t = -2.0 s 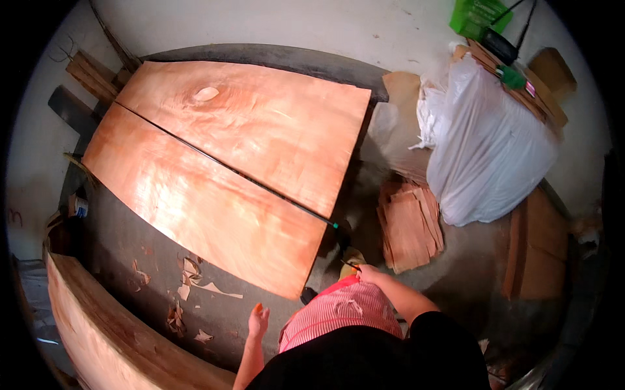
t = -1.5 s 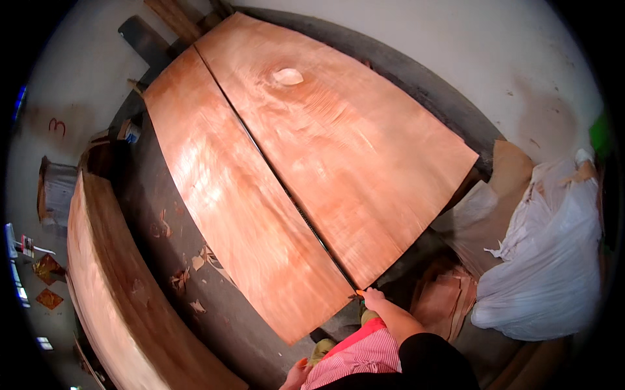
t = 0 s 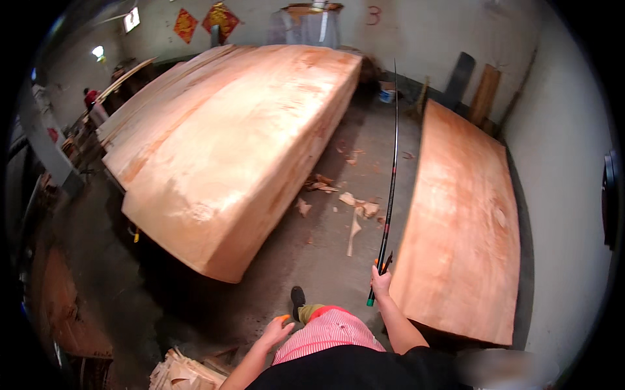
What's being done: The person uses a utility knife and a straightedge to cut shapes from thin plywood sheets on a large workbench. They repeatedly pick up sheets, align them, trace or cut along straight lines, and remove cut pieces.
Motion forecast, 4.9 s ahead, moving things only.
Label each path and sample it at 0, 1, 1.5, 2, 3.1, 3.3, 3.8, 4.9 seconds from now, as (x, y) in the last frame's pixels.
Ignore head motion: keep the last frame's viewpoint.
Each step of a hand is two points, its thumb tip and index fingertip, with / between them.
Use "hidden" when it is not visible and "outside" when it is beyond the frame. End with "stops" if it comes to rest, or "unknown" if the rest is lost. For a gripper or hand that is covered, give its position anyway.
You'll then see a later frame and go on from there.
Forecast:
long black rod with green end cap: (394, 180) (222, 170) (219, 154) (223, 124) (196, 267) (215, 280) (245, 304) (429, 351)
black utility knife: (388, 262) (156, 225) (128, 215) (214, 189) (186, 240) (179, 232) (209, 243) (463, 312)
large veneer sheet with a pale patch: (254, 156) (254, 156) (239, 154) (258, 145) (273, 159) (284, 152) (289, 152) (407, 200)
left hand: (293, 326)/(287, 317) (163, 259)/(167, 263) (151, 262)/(157, 266) (167, 265)/(170, 268) (157, 255)/(162, 258) (150, 259)/(161, 258) (164, 269)/(172, 270) (324, 275)/(318, 286)
right hand: (373, 267)/(375, 265) (159, 226)/(151, 223) (125, 212)/(123, 205) (201, 196)/(205, 188) (177, 244)/(183, 242) (170, 241)/(179, 239) (195, 246)/(199, 248) (448, 311)/(446, 312)

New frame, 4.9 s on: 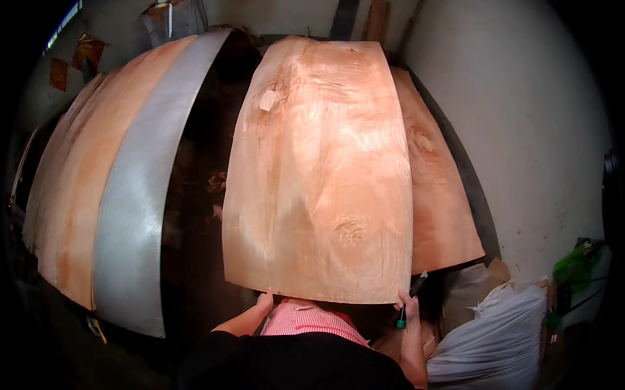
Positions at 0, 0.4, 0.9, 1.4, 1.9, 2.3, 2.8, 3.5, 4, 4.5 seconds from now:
long black rod with green end cap: (402, 316) (450, 292) (484, 285) (484, 270) (480, 270) (477, 270) (465, 275) (465, 275) (459, 280) (473, 285)
black utility knife: (417, 286) (460, 266) (488, 262) (486, 250) (480, 252) (477, 254) (465, 260) (464, 260) (460, 268) hidden
large veneer sheet with a pale patch: (320, 171) (380, 164) (434, 180) (431, 173) (422, 186) (401, 210) (394, 216) (394, 220) (402, 224) (401, 210)
left hand: (271, 289)/(271, 299) (308, 271)/(315, 278) (342, 283)/(348, 278) (362, 270)/(363, 269) (378, 278)/(379, 278) (371, 288)/(372, 286) (359, 287)/(359, 289) (358, 289)/(360, 289) (381, 290)/(377, 296) (381, 290)/(379, 290)
right hand: (401, 290)/(399, 291) (448, 270)/(448, 272) (481, 267)/(481, 269) (480, 254)/(480, 257) (476, 255)/(476, 255) (472, 257)/(476, 252) (461, 264)/(463, 264) (461, 266)/(463, 264) (455, 270)/(461, 266) (471, 294)/(474, 296)

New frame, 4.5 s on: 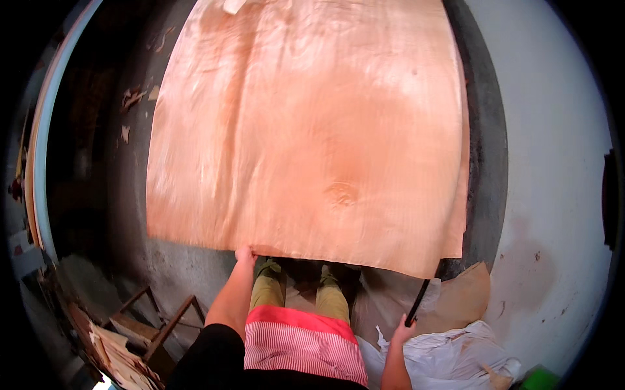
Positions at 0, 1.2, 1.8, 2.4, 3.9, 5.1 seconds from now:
long black rod with green end cap: (418, 300) (296, 78) (139, 190) (36, 179) hidden hidden
large veneer sheet with a pale patch: (312, 117) (312, 50) stops
large veneer sheet with a knot hole: (33, 126) (33, 126) (33, 126) (33, 126) (22, 179) hidden
left hand: (250, 243)/(249, 242) (179, 266)/(174, 258) (163, 305)/(160, 295) (122, 292)/(123, 287) (39, 231)/(38, 239) (30, 244)/(32, 242)
right hand: (404, 315)/(409, 318) (317, 335)/(332, 329) (267, 351)/(278, 344) (159, 277)/(164, 274) (46, 160)/(46, 158) (45, 166)/(46, 164)

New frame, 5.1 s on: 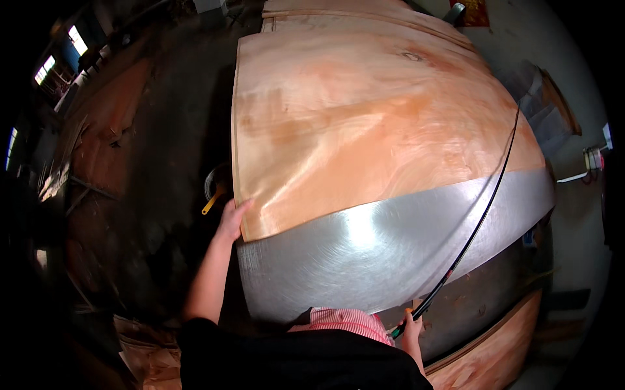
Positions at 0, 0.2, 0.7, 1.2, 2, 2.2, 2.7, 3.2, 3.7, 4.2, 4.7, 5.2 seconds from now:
long black rod with green end cap: (480, 222) (491, 230) (482, 262) (482, 232) (472, 170) (472, 170) (472, 170) (472, 170) (472, 170) (475, 210) (476, 203) (465, 208)
black utility knife: (420, 311) (422, 316) (428, 323) (423, 304) (466, 241) (471, 249) (497, 206) (500, 260) (489, 302) (491, 264) (487, 201) (497, 225)
large veneer sheet with a knot hole: (376, 122) (385, 141) (380, 163) (437, 197) (438, 149) (427, 149) (405, 139) (401, 163) (397, 186) (397, 186) (391, 179) (399, 181)
left hand: (251, 200)/(254, 194) (251, 236)/(255, 229) (256, 299)/(254, 299) (408, 289)/(406, 294) (432, 257)/(434, 266) (415, 251)/(417, 251) (417, 255)/(414, 253) (392, 309)/(389, 307) (414, 329)/(415, 337) (421, 255)/(429, 256) (447, 237)/(447, 235) (424, 254)/(426, 252)
right hand: (408, 311)/(409, 312) (411, 315)/(412, 316) (420, 320)/(418, 320) (424, 312)/(424, 301) (468, 249)/(470, 242) (471, 251)/(472, 247) (497, 196)/(497, 201) (497, 253)/(497, 259) (487, 297)/(483, 301) (493, 265)/(492, 262) (488, 197)/(485, 192) (498, 222)/(495, 212)

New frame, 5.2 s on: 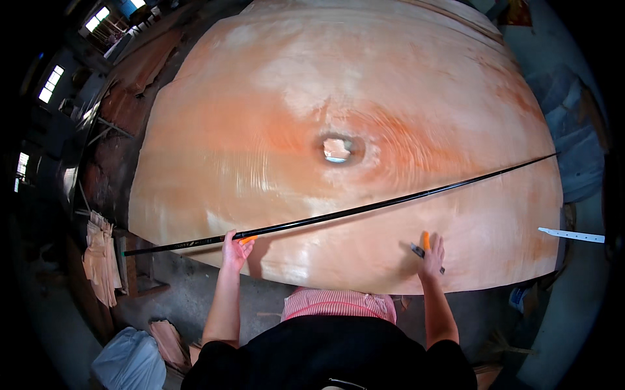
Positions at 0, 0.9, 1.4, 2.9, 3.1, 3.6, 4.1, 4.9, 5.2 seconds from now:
long black rod with green end cap: (356, 210) (355, 94) stops
black utility knife: (426, 257) (404, 277) (387, 284) hidden hidden hidden (135, 241) (143, 271) (159, 286)
large veneer sheet with a knot hole: (347, 166) (336, 174) (340, 179) (328, 166) stops
curled veneer scrap with cut-outs: hidden hidden hidden (96, 257) (96, 257) (96, 257) (96, 257) (83, 261) (99, 271)
left hand: (233, 230)/(246, 232) (269, 179)/(264, 175) (256, 237)/(239, 219) (188, 325)/(190, 322) (170, 323)/(171, 320) (135, 295)/(139, 295) (102, 277)/(99, 277) (80, 270)/(77, 265) (91, 278)/(89, 274)
right hand: (429, 254)/(429, 237) (407, 283)/(417, 266) (389, 291)/(394, 273) (252, 312)/(261, 303) (212, 292)/(221, 286) (161, 251)/(165, 248) (134, 242)/(136, 240) (141, 274)/(144, 270) (157, 284)/(156, 277)

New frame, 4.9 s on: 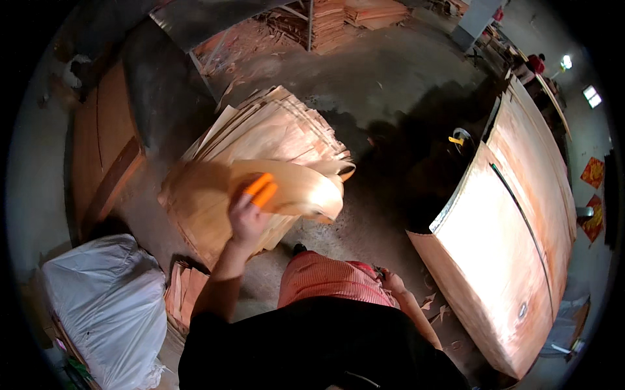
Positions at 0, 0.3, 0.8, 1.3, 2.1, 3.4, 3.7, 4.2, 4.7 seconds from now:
black utility knife: (379, 273) (420, 309) (453, 337) (480, 360) (528, 362) (524, 323) (517, 335) (512, 334) (521, 333)
curled veneer scrap with cut-outs: (291, 188) (417, 276) (467, 300) (503, 321) (523, 345) (513, 326) (513, 337) (509, 339) (512, 335)
left hand: (268, 203)/(278, 190) (423, 293)/(438, 289) (484, 321)/(492, 321) (522, 318)/(527, 319) (521, 345)/(532, 336) (515, 318)/(512, 318) (511, 336)/(509, 337) (501, 344)/(498, 346) (507, 326)/(505, 327)
right hand: (378, 276)/(380, 271) (416, 305)/(417, 295) (454, 332)/(447, 331) (480, 356)/(477, 351) (527, 361)/(530, 357) (523, 326)/(524, 326) (517, 335)/(517, 333) (513, 336)/(513, 333) (520, 335)/(520, 333)

